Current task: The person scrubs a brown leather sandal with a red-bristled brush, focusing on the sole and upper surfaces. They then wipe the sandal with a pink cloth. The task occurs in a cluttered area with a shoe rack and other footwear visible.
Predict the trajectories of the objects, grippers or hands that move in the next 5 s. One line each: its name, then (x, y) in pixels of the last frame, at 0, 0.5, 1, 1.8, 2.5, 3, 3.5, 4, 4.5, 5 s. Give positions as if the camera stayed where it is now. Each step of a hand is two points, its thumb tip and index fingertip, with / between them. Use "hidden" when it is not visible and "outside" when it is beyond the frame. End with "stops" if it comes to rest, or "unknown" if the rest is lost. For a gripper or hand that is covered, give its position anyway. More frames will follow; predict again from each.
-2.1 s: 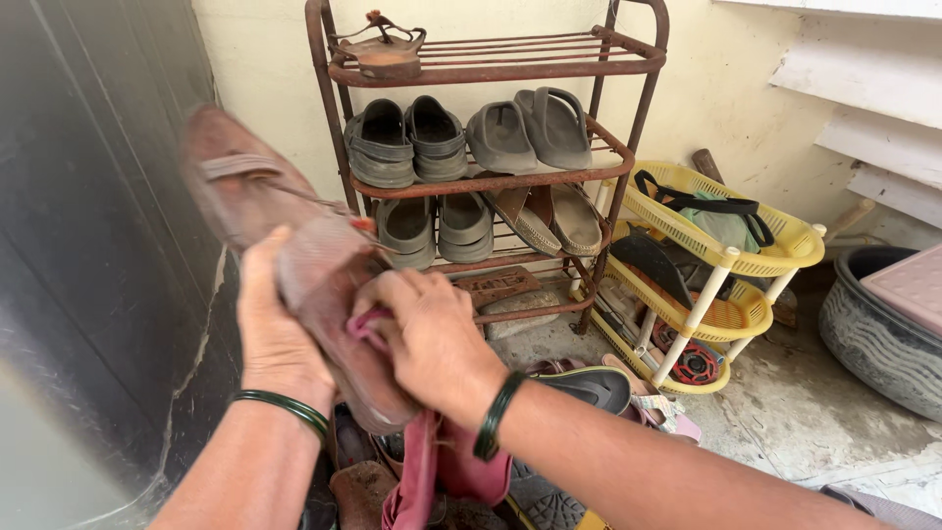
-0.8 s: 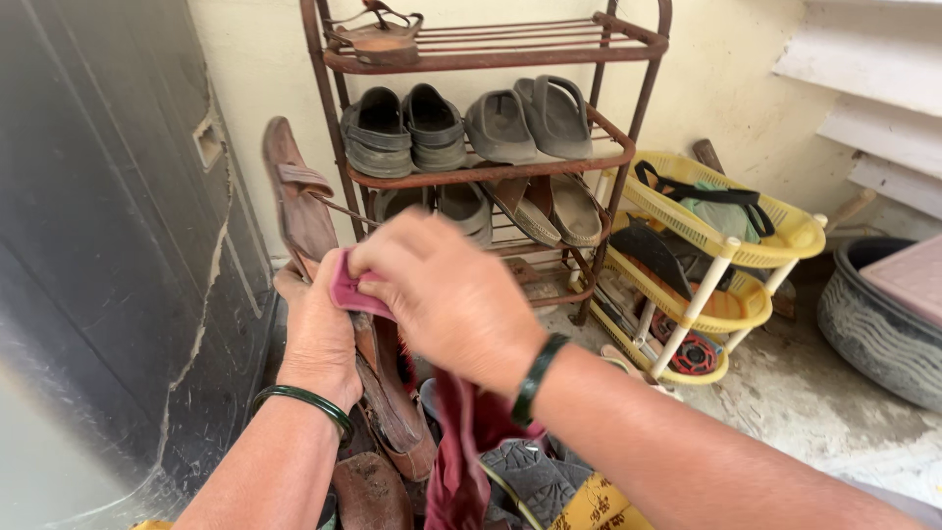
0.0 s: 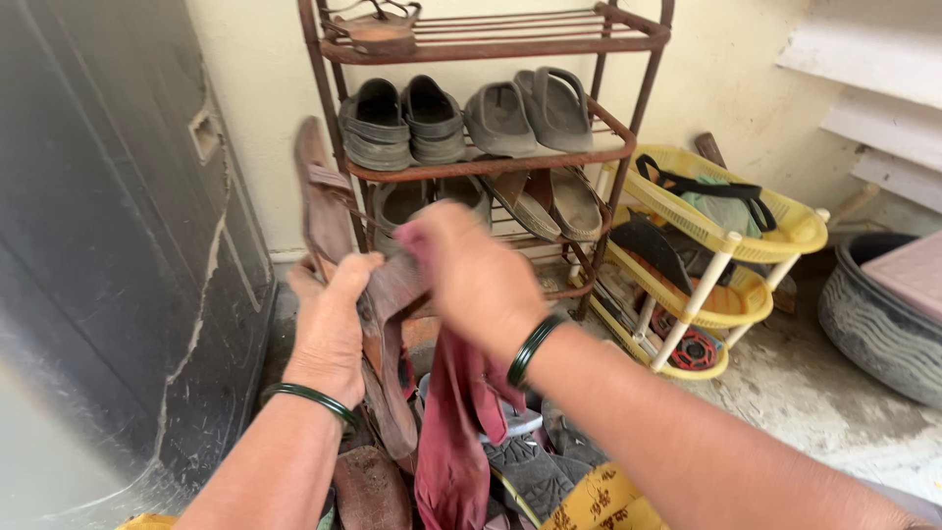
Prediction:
brown leather sandal: (365, 287) (370, 304) (399, 318) (404, 276) (402, 283) (408, 284) (409, 283) (410, 282) (388, 271) (406, 293)
pink cloth: (453, 397) (457, 413) (487, 406) (452, 400) (478, 365) (460, 368) (468, 397) (490, 353) (480, 328) (480, 352)
red and black bristled brush: hidden hidden hidden (379, 389) (392, 389) (398, 387) (405, 387) (401, 389) (380, 383) (386, 406)
left hand: (368, 258)/(323, 251) (340, 256)/(390, 259) (343, 246)/(386, 253) (358, 253)/(375, 284) (368, 267)/(379, 274) (368, 267)/(380, 282) (371, 263)/(385, 276) (382, 262)/(391, 274) (343, 258)/(356, 269) (390, 281)/(381, 298)
right hand: (430, 258)/(423, 236) (387, 265)/(384, 275) (439, 220)/(416, 254) (411, 271)/(420, 258) (479, 213)/(475, 199) (465, 261)/(473, 200) (452, 292)/(443, 277) (527, 207)/(519, 196) (538, 203)/(551, 187) (466, 221)/(467, 202)

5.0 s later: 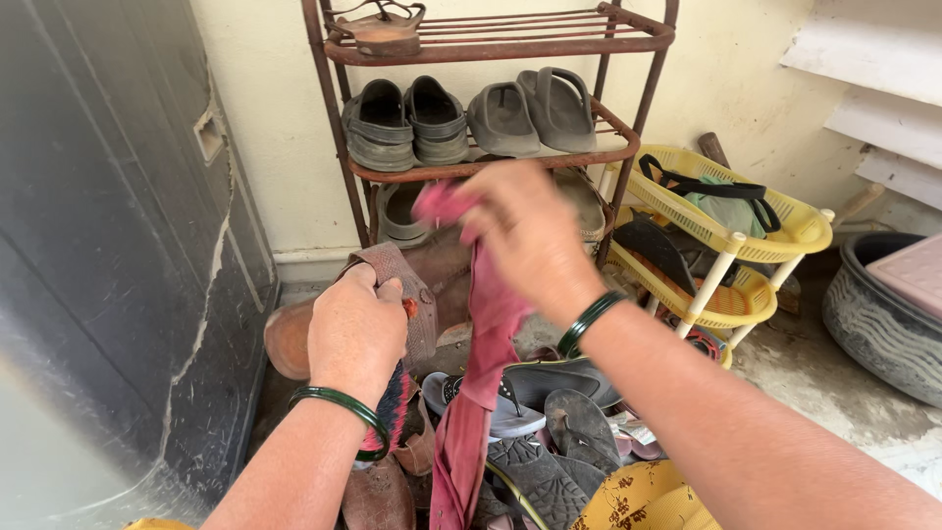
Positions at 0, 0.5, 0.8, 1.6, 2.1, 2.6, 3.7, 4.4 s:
brown leather sandal: (409, 291) (419, 292) (403, 308) (403, 298) (420, 300) (423, 301) (424, 309) (392, 306)
pink cloth: (483, 350) (495, 365) (480, 380) (467, 356) (491, 382) (497, 371) (513, 348) (502, 338)
red and black bristled brush: (389, 405) (381, 426) (377, 409) (385, 405) (413, 406) (416, 412) (387, 411) (364, 414)
left hand: (393, 280)/(384, 297) (404, 282)/(389, 285) (374, 282)/(360, 291) (360, 294)/(358, 300) (399, 281)/(384, 294) (422, 295)/(401, 304) (401, 293)/(385, 294) (371, 291)/(356, 291)
right hand: (469, 220)/(470, 201) (478, 241)/(477, 234) (452, 283)/(409, 267) (464, 264)/(449, 252) (463, 248)/(479, 221) (480, 235)/(504, 237) (533, 198)/(515, 200) (556, 171)/(545, 196)

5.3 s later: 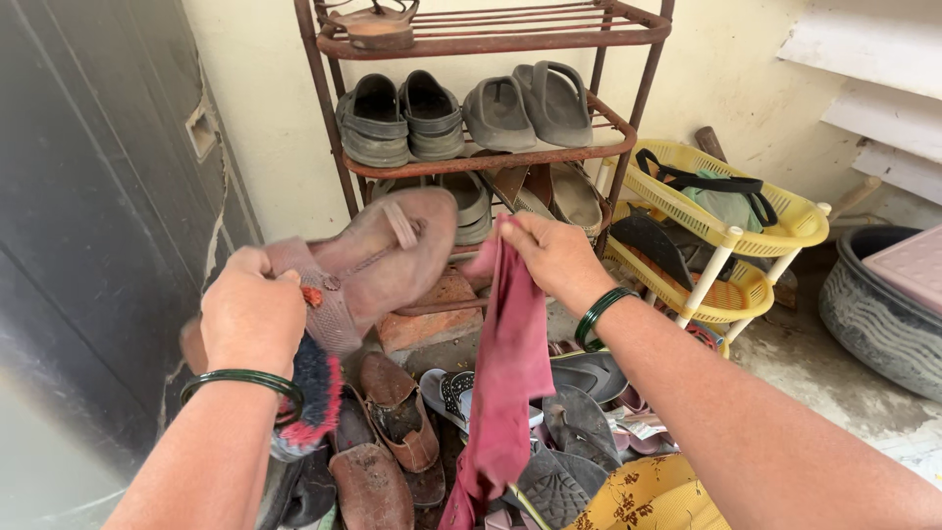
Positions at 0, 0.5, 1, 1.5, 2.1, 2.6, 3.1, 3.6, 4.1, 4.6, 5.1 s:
brown leather sandal: (336, 287) (374, 299) (381, 288) (392, 287) (400, 287) (403, 298) (404, 293) (410, 288) (418, 251) (457, 228) (398, 254)
pink cloth: (506, 361) (466, 350) (456, 365) (458, 378) (461, 377) (461, 391) (462, 392) (469, 406) (459, 383) (476, 366) (498, 343)
red and black bristled brush: (309, 395) (360, 401) (365, 387) (378, 388) (394, 386) (395, 395) (389, 394) (389, 392) (360, 359) (345, 410) (385, 410)
left hand: (296, 272)/(278, 268) (340, 285)/(341, 300) (340, 276)/(336, 279) (356, 272)/(355, 273) (366, 274)/(363, 282) (369, 287)/(368, 290) (371, 279)/(368, 280) (367, 276)/(372, 275) (329, 243)/(346, 246) (340, 214)/(401, 290) (398, 279)/(397, 277)
right hand: (506, 232)/(507, 232) (476, 240)/(461, 226) (466, 275)/(454, 265) (441, 300)/(431, 289) (464, 269)/(438, 247) (468, 290)/(428, 245) (459, 299)/(432, 276) (455, 313)/(428, 297) (473, 288)/(459, 260) (553, 234)/(530, 202) (515, 222)/(522, 190)

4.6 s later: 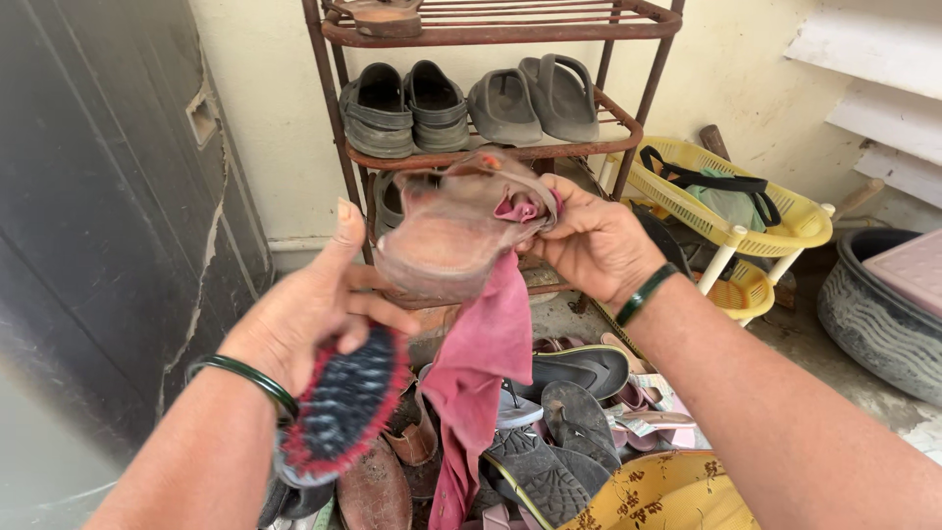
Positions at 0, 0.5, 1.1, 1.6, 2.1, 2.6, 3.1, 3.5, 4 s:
brown leather sandal: (459, 221) (399, 247) (399, 252) (369, 239) (375, 239) (376, 242) (355, 236) (354, 251) (391, 257)
pink cloth: (477, 361) (499, 338) (450, 420) (454, 390) (459, 360) (475, 384) (449, 384) (451, 405) (467, 410)
red and black bristled brush: (344, 403) (385, 403) (391, 419) (382, 406) (396, 404) (407, 404) (398, 391) (384, 407) (398, 421)
left hand: (341, 204)/(402, 283) (399, 271)/(398, 270) (409, 291)/(389, 290) (382, 279)/(356, 279) (392, 276)/(370, 282) (394, 276)/(371, 287) (379, 268)/(363, 278) (369, 284)/(345, 291) (397, 298)/(391, 298)
right hand: (557, 228)/(534, 195) (519, 216)/(526, 184) (467, 322)/(426, 249) (479, 314)/(432, 290) (459, 248)/(464, 220) (435, 292)/(423, 259) (447, 296)/(412, 255) (444, 338)/(399, 292) (420, 306)/(413, 287)

